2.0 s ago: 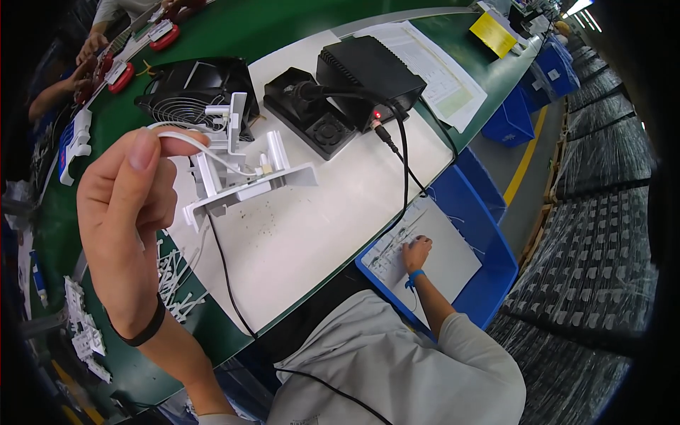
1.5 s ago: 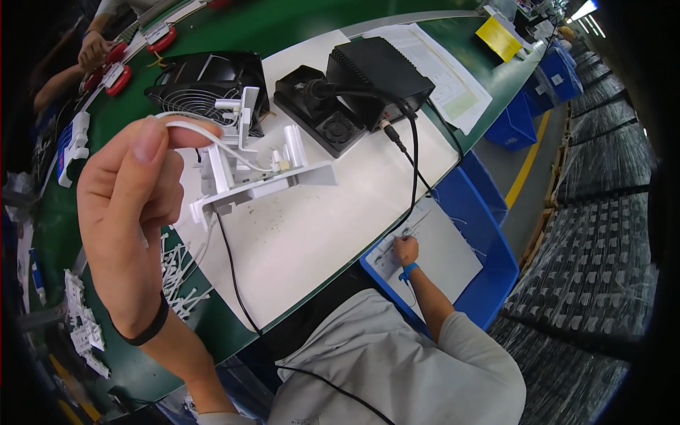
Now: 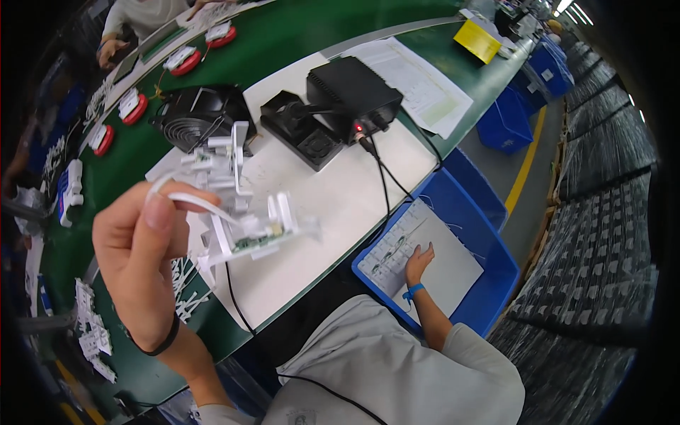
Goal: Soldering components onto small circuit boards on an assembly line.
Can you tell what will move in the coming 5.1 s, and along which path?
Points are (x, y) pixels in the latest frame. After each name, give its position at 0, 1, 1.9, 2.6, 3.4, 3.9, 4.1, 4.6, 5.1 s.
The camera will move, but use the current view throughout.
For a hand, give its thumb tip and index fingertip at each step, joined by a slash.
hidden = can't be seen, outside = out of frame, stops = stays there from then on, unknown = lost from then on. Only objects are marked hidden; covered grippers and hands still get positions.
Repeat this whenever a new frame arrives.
white plastic housing with circuit board and wire: (255, 236) (428, 259) (430, 279) (439, 239) (425, 237) (433, 231) (434, 232) (427, 243) (423, 234)
white plastic housing with circuit board and wire: (221, 165) (416, 249) (414, 284) (414, 301) (404, 295) (404, 293) stops
left hand: (152, 189)/(198, 194) (432, 262)/(427, 266) (435, 292)/(430, 295) (439, 317)/(424, 318) (427, 315)/(415, 314) (429, 310)/(416, 310) (430, 309)/(417, 309) (431, 305)/(418, 308) (432, 301)/(418, 303)
right hand: (417, 245)/(430, 242) (445, 272)/(450, 254) (425, 283)/(425, 281) (436, 243)/(438, 235) (424, 244)/(421, 241) (430, 245)/(435, 238) (432, 245)/(437, 239) (419, 249)/(431, 236) (417, 240)/(426, 225)

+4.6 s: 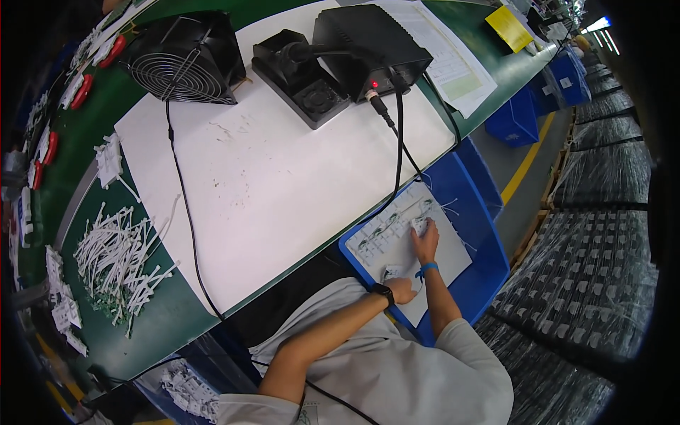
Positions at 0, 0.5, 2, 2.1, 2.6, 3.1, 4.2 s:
white plastic housing with circuit board and wire: (420, 224) (417, 214) (407, 209) (407, 208) (413, 213) (410, 211) (408, 208)
right hand: (411, 230)/(425, 218) (410, 219)/(422, 205) (397, 208)/(399, 216) (397, 207)/(399, 215) (405, 211)/(410, 213) (403, 212)/(409, 212) (398, 210)/(404, 205)

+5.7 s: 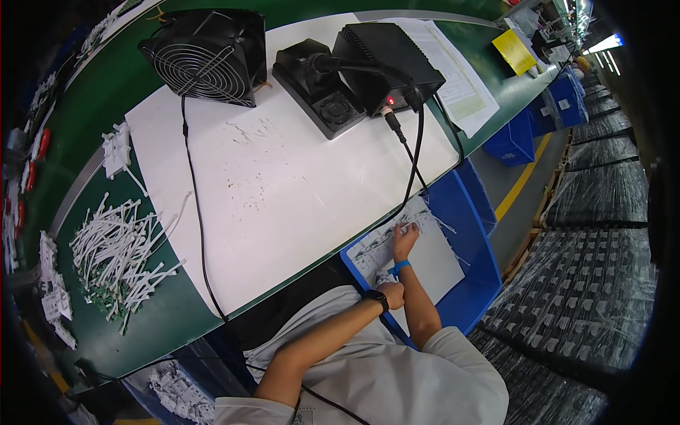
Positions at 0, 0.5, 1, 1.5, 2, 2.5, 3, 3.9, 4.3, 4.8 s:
white plastic housing with circuit board and wire: (386, 277) (385, 278) (384, 277) (383, 276) (381, 280) (377, 283) (377, 280) (380, 262) (382, 253) (383, 273)
white plastic housing with circuit board and wire: (117, 149) (117, 149) (117, 149) (117, 149) (117, 149) (117, 149) (117, 149) (117, 149) (115, 145) (108, 133)
left hand: (399, 299)/(398, 297) (400, 299)/(397, 296) (402, 297)/(396, 295) (403, 295)/(396, 293) (402, 325)/(384, 307) (397, 337)/(388, 311) (399, 334)/(390, 312) (386, 339)/(382, 305) (123, 159)/(103, 161) (109, 125)/(83, 126)
right hand: (398, 223)/(402, 225) (393, 226)/(397, 224) (411, 225)/(423, 214) (407, 221)/(418, 207) (394, 267)/(398, 264) (381, 295)/(376, 277) (373, 288)/(383, 274) (381, 277)/(384, 267) (375, 263)/(390, 258) (378, 272)/(391, 272)

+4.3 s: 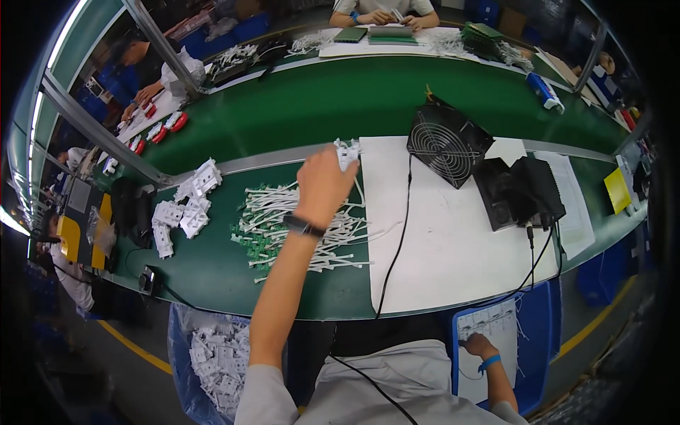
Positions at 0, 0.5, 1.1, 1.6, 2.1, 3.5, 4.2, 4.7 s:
white plastic housing with circuit board and wire: (466, 339) (462, 353) (461, 354) (460, 355) (460, 355) hidden hidden hidden
white plastic housing with circuit board and wire: (346, 154) (335, 140) (501, 328) (468, 362) (458, 355) hidden hidden hidden
white plastic housing: hidden hidden hidden hidden hidden (185, 215) (199, 211) (199, 217)
left hand: (358, 170)/(336, 160) (346, 137)/(319, 121) (515, 339)/(507, 315) (451, 362)/(454, 346) (454, 363)/(456, 349) (260, 265)/(251, 242) (209, 221)/(188, 205) (214, 222)/(188, 208)
right hand: (457, 345)/(469, 347) (459, 351)/(466, 357) (489, 347)/(513, 326) (471, 367)/(479, 360) (462, 355)/(467, 354) (477, 356)/(488, 360) (309, 277)/(303, 264) (297, 248)/(296, 244)

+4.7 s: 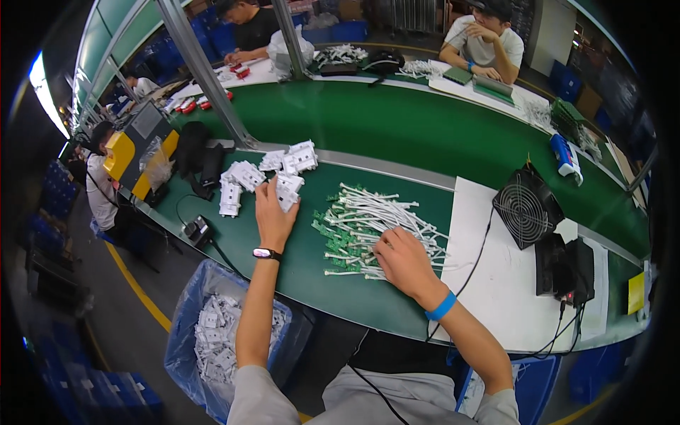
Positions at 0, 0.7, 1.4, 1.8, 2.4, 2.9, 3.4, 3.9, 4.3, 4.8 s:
white plastic housing: (287, 189) (302, 172) (409, 200) (439, 214) (458, 235) (453, 242) (452, 245) (445, 228) (500, 245) (509, 272)
small green circuit board with white wire: (379, 249) (490, 202) (480, 221) (472, 224) (455, 232) (445, 236) (448, 236) (445, 225) (492, 240) (504, 276)
left hand: (295, 200)/(275, 176) (321, 177)/(292, 159) (425, 216)/(406, 165) (442, 228)/(428, 186) (448, 246)/(453, 204) (441, 252)/(448, 216) (448, 252)/(449, 225) (437, 225)/(425, 219) (491, 245)/(481, 237) (504, 278)/(500, 266)
right hand: (379, 254)/(381, 251) (492, 205)/(491, 200) (478, 226)/(480, 214) (469, 233)/(474, 212) (455, 238)/(462, 224) (448, 241)/(446, 232) (451, 248)/(449, 242) (456, 256)/(453, 239) (487, 282)/(490, 265) (561, 262)/(564, 261)

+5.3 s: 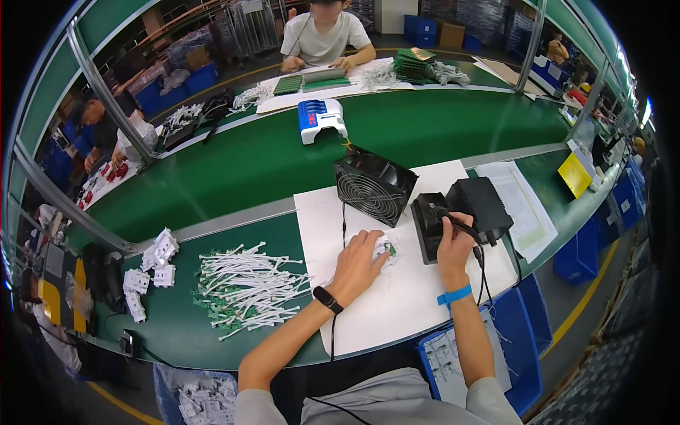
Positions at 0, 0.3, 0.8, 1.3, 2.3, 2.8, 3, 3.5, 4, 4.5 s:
white plastic housing: (384, 251) (383, 254) (379, 262) (377, 263) hidden hidden (377, 263) (378, 262) (374, 261) hidden
small green circuit board with white wire: (391, 250) (387, 250) (386, 259) (385, 261) hidden hidden (384, 261) (385, 263) (382, 263) hidden
black soldering iron: (453, 220) (465, 225) (452, 252) (441, 256) (432, 259) (433, 261) (431, 260) (437, 263) (431, 266) (432, 267)
left hand: (385, 252)/(378, 234) (384, 253)/(380, 235) (378, 277)/(375, 250) (372, 280)/(381, 265) unknown
right hand: (445, 218)/(449, 214) (458, 220)/(461, 217) (455, 256)/(459, 249) (441, 249)/(444, 249) (431, 256)/(439, 253) (431, 258)/(438, 256) (430, 258)/(437, 255) (439, 259)/(440, 259) (428, 264)/(430, 263) (428, 264)/(430, 263)

